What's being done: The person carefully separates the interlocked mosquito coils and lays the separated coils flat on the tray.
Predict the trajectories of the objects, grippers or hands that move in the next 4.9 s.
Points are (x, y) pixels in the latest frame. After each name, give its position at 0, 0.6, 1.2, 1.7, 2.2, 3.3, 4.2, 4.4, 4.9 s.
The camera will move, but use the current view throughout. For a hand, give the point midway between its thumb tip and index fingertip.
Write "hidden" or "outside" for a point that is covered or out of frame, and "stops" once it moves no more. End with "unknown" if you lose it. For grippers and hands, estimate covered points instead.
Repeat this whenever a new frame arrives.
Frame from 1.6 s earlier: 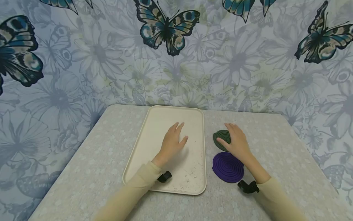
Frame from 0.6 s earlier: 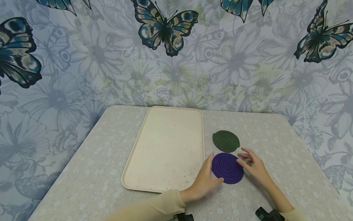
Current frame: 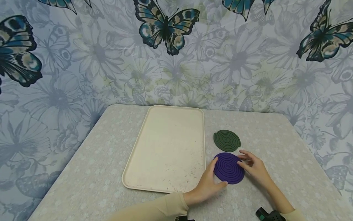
purple mosquito coil: (229, 168) (228, 160) (205, 128) (196, 119) (199, 121) (194, 115) (189, 117) stops
purple mosquito coil: (229, 168) (228, 160) (205, 128) (196, 119) (199, 121) (195, 115) stops
left hand: (218, 169) (212, 156) (188, 127) (182, 118) (192, 127) (191, 123) (180, 115) (179, 116) (177, 115)
right hand: (234, 157) (234, 150) (214, 122) (203, 115) (204, 115) (194, 117) (201, 115) (202, 114) (199, 117)

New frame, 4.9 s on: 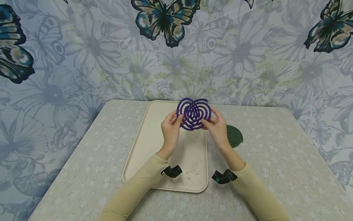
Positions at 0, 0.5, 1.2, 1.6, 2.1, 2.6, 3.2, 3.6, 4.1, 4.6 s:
purple mosquito coil: (189, 114) (188, 114) (187, 112) (189, 111) (191, 115) (190, 118) (193, 119) (194, 120) (193, 120) (189, 119)
purple mosquito coil: (197, 113) (199, 114) (197, 113) (199, 112) (200, 114) (199, 115) (201, 118) (204, 118) (203, 118) (199, 117)
left hand: (177, 112) (172, 111) (171, 108) (174, 110) (179, 112) (177, 115) (179, 114) stops
right hand: (201, 113) (204, 113) (204, 112) (205, 111) (205, 110) (205, 112) (206, 111) (208, 110) (207, 109) (198, 117)

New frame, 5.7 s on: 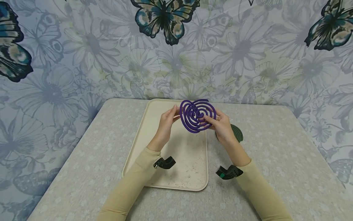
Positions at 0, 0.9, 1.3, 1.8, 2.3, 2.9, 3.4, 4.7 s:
purple mosquito coil: (191, 115) (199, 113) (194, 113) (194, 114) (195, 114) (193, 113) (184, 107) (166, 115)
purple mosquito coil: (200, 114) (200, 112) (197, 113) (196, 114) (196, 113) (195, 113) (204, 108) (198, 112)
left hand: (176, 108) (184, 115) (176, 110) (175, 111) (175, 109) (173, 110) (166, 105) (152, 113)
right hand: (201, 112) (203, 111) (205, 110) (205, 113) (206, 113) (206, 112) (212, 109) (207, 111)

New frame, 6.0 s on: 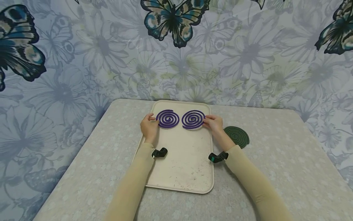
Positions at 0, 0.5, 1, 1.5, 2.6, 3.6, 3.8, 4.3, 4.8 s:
purple mosquito coil: (194, 120) (199, 124) stops
green mosquito coil: (237, 136) (237, 136) (237, 136) (237, 136) (238, 138) (230, 130) (221, 125) (212, 121) (221, 119)
green mosquito coil: (237, 136) (237, 136) (237, 136) (237, 136) (238, 138) (230, 130) (221, 125) (212, 121) (221, 119)
left hand: (151, 117) (152, 116) (172, 118) (208, 130) (212, 131) (201, 120) (193, 115) (186, 114) (198, 121)
right hand: (199, 118) (207, 118) (229, 121) (243, 128) (238, 128) (228, 122) (221, 118) (212, 117) (212, 117)

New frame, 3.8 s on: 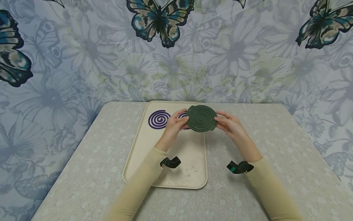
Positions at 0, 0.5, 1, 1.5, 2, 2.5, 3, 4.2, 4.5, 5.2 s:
green mosquito coil: (201, 118) (194, 116) (198, 111) (198, 110) (197, 109) (196, 111) (198, 111) (194, 111) (194, 109) (191, 113)
green mosquito coil: (201, 118) (194, 116) (198, 111) stops
left hand: (183, 114) (176, 113) (188, 119) (192, 119) (190, 117) (194, 120) (195, 119) (192, 120) (191, 118) (184, 113)
right hand: (210, 115) (202, 114) (202, 114) (197, 114) (197, 112) (197, 114) (197, 113) (196, 114) stops

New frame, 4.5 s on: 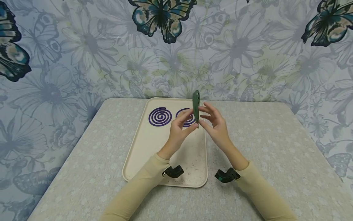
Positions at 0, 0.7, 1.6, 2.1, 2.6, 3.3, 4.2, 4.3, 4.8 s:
green mosquito coil: (196, 107) (193, 111) (188, 110) (182, 102) (177, 99) (176, 100) (173, 109) (173, 110) (169, 124)
green mosquito coil: (197, 107) (199, 109) (212, 108) (209, 105) (207, 105) (207, 106) (202, 114) (202, 117) (199, 123)
left hand: (192, 116) (186, 111) (178, 113) (165, 107) (156, 100) (158, 100) (155, 105) (155, 107) (151, 117)
right hand: (198, 112) (196, 112) (208, 113) (212, 108) (212, 108) (212, 108) (210, 114) (208, 116) (206, 122)

